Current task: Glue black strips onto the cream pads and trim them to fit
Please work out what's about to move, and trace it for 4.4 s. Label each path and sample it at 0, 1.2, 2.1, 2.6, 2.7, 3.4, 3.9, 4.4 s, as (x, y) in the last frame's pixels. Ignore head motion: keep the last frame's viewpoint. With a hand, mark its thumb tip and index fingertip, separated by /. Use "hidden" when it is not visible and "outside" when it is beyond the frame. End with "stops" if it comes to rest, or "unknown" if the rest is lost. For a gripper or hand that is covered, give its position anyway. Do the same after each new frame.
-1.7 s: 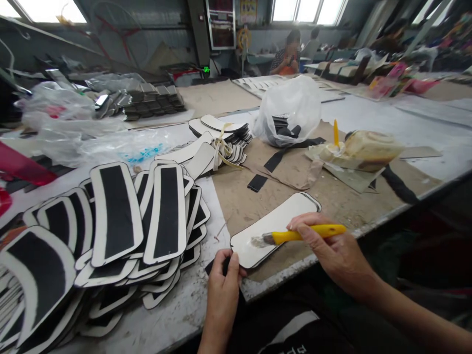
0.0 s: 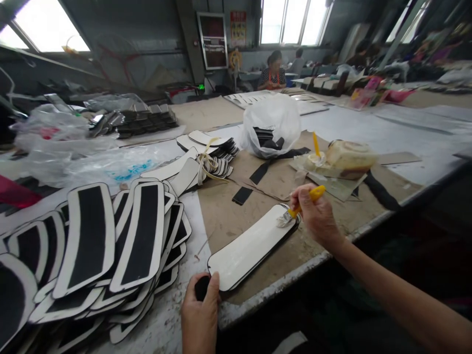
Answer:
yellow glue brush: (302, 205) (273, 283) (237, 240) (234, 243) (235, 245) (288, 211) stops
black strip: (202, 288) (243, 303) (248, 256) (250, 256) (250, 258) (250, 244) stops
left hand: (220, 270)/(212, 276) (231, 296)/(239, 283) (210, 271)/(213, 271) (216, 265)/(214, 276) (216, 265)/(214, 277) (218, 265)/(212, 272) (217, 266)/(204, 270) (219, 264)/(207, 269)
right hand: (303, 188)/(297, 197) (257, 289)/(264, 299) (231, 255)/(241, 255) (230, 256)/(239, 257) (235, 257)/(242, 256) (275, 217)/(282, 214) stops

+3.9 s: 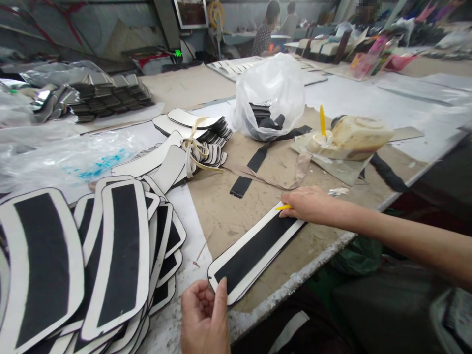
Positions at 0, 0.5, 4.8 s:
yellow glue brush: (295, 205) (295, 204) (291, 223)
black strip: (256, 247) (260, 248) (15, 309)
right hand: (282, 213)/(288, 209) (284, 213)/(289, 209) (253, 208)/(260, 222)

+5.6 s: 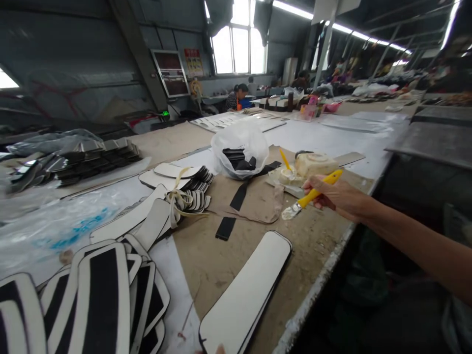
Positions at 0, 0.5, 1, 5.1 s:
yellow glue brush: (313, 194) (253, 302) (286, 247) (246, 137)
right hand: (308, 182)/(308, 193) (243, 294)/(247, 299) (277, 247)/(278, 249) (244, 145)/(246, 144)

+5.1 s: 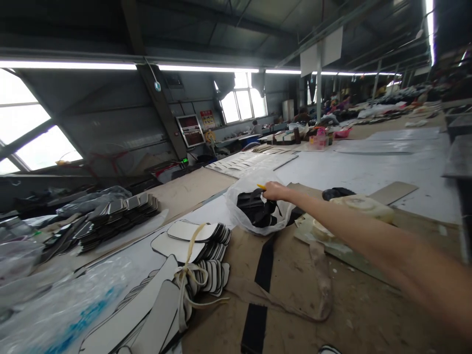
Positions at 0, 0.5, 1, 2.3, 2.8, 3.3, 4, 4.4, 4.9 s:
yellow glue brush: (263, 187) (249, 224) outside hidden hidden hidden outside outside outside
bunch of black strips: (254, 205) (271, 268) hidden hidden hidden hidden hidden hidden hidden
right hand: (262, 196)/(264, 193) (246, 250)/(248, 251) unknown

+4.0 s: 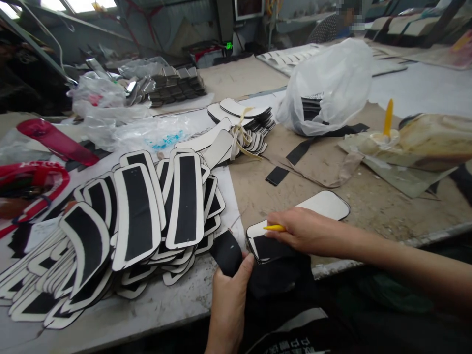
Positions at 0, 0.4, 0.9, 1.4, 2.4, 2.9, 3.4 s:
yellow glue brush: (279, 228) (270, 230) (275, 222) (267, 226) (261, 227) (260, 227) (340, 194)
bunch of black strips: (232, 258) (234, 250) (236, 247) (235, 246) (239, 242) stops
black strip: (284, 251) (291, 248) (290, 247) (290, 249) (289, 251) (293, 255) (292, 227)
left hand: (253, 253)/(249, 254) (256, 246)/(250, 245) (255, 244)/(249, 236) (254, 243)/(249, 234) (257, 240)/(251, 236) (258, 240)/(249, 235) (255, 241)/(247, 240)
right hand: (269, 234)/(277, 237) (264, 232)/(267, 230) (265, 233)/(271, 236) (260, 232)/(265, 232) (259, 235)/(264, 232) (260, 236)/(265, 232) (328, 205)/(333, 210)

